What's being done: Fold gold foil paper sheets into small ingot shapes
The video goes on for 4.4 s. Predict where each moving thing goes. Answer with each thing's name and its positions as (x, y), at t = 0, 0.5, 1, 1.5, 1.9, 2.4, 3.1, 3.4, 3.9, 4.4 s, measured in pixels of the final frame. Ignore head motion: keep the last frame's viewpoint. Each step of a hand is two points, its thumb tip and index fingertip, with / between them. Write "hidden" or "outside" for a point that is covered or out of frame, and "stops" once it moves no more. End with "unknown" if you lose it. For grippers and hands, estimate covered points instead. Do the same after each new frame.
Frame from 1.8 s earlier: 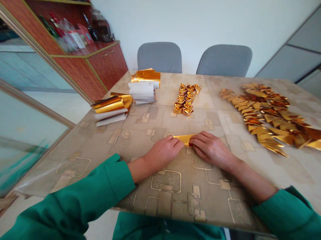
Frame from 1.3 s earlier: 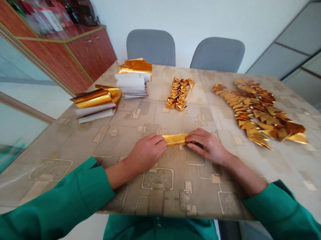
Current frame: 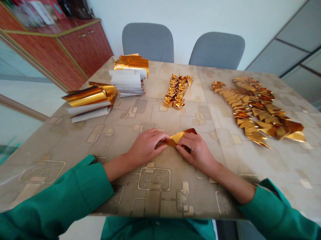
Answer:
folded gold foil sheet: (178, 137) (178, 137) (177, 138) (177, 137) (176, 137) (177, 138) (180, 136) (177, 139) (175, 148) (174, 148)
left hand: (166, 145)/(168, 140) (165, 142)/(162, 143) (166, 141)/(160, 141) (165, 139)/(157, 139) (169, 154)/(174, 148) (160, 152)/(169, 146) (171, 149)/(170, 148) (167, 141)/(168, 142) (170, 151)/(166, 147) (171, 147)/(171, 146)
right hand: (178, 145)/(178, 149) (176, 145)/(181, 150) (177, 143)/(180, 149) (177, 144)/(180, 145) (177, 144)/(180, 145) (178, 147)/(180, 148) (178, 150)/(179, 147) (189, 146)/(182, 144) (186, 160)/(182, 159) (185, 163)/(178, 165)

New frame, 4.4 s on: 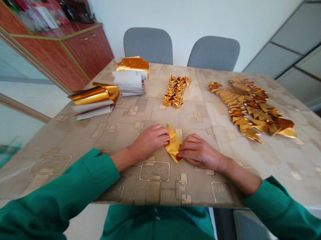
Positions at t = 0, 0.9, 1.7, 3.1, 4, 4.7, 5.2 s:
left hand: (170, 142)/(170, 142) (163, 154)/(167, 152) (160, 166)/(167, 162) (164, 174)/(169, 158) (157, 175)/(161, 161) (156, 172)/(161, 162) (166, 155)/(161, 154)
right hand: (183, 156)/(176, 158) (171, 152)/(171, 149) (169, 150)/(170, 149) (182, 160)/(177, 154) (174, 163)/(169, 157) (180, 157)/(183, 159) (173, 139)/(171, 137)

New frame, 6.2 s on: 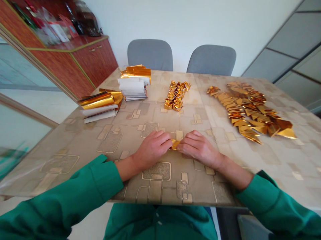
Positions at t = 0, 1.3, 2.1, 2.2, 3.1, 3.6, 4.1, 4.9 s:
left hand: (170, 144)/(169, 147) (164, 152)/(168, 151) (164, 154)/(172, 148) (164, 154)/(172, 148) (164, 155)/(173, 146) (164, 155)/(174, 147) (165, 160)/(173, 148) (161, 171)/(171, 148)
right hand: (180, 148)/(178, 149) (173, 139)/(177, 139) (172, 138)/(178, 136) (172, 137)/(178, 134) (175, 132)/(177, 132) (173, 141)/(175, 131) (179, 138)/(175, 128) (180, 131)/(176, 125)

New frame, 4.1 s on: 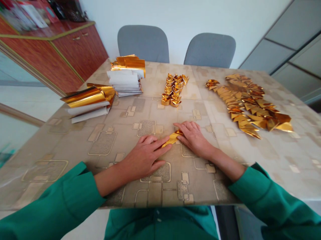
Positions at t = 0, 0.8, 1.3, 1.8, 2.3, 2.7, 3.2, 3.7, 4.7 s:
folded gold foil sheet: (173, 138) (172, 138) (168, 142) (173, 142) (173, 143) (176, 137) (169, 128) (168, 134) (168, 130)
left hand: (164, 160)/(172, 146) (160, 171)/(170, 147) (161, 150)/(163, 149) (171, 143)/(167, 140) (174, 143)/(173, 137) (174, 138)/(172, 140) (168, 129)/(167, 127) (168, 134)/(167, 131) (171, 138)/(175, 132)
right hand: (177, 136)/(173, 126) (179, 128)/(175, 122) (175, 132)/(173, 124) (176, 136)/(176, 136) (175, 137)/(179, 140) (185, 127)/(185, 125) (185, 129)/(179, 124) (175, 141)/(169, 140) (174, 136)/(177, 135)

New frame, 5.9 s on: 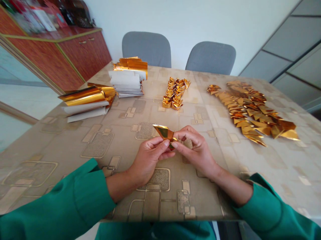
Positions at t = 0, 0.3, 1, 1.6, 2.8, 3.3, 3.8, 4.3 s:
left hand: (173, 140)/(174, 139) (172, 141)/(175, 141) (172, 141)/(171, 140) (171, 140)/(169, 138) (169, 139)/(160, 140) (171, 139)/(163, 138) (170, 138)/(168, 133) (168, 139)/(173, 135)
right hand: (173, 142)/(172, 139) (173, 141)/(178, 144) (175, 140)/(179, 147) (173, 144)/(181, 149) (174, 141)/(179, 149) (168, 146)/(177, 150) (174, 142)/(180, 150) (177, 138)/(183, 148)

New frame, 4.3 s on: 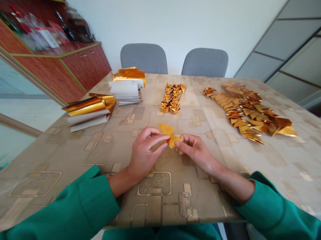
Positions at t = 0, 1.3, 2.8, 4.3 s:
folded gold foil sheet: (170, 135) (169, 142) (170, 144) (168, 138)
left hand: (166, 143)/(171, 138) (168, 139)/(163, 141) stops
right hand: (175, 141)/(181, 150) (174, 149)/(167, 150) (173, 150)/(170, 147) (171, 142)/(176, 147)

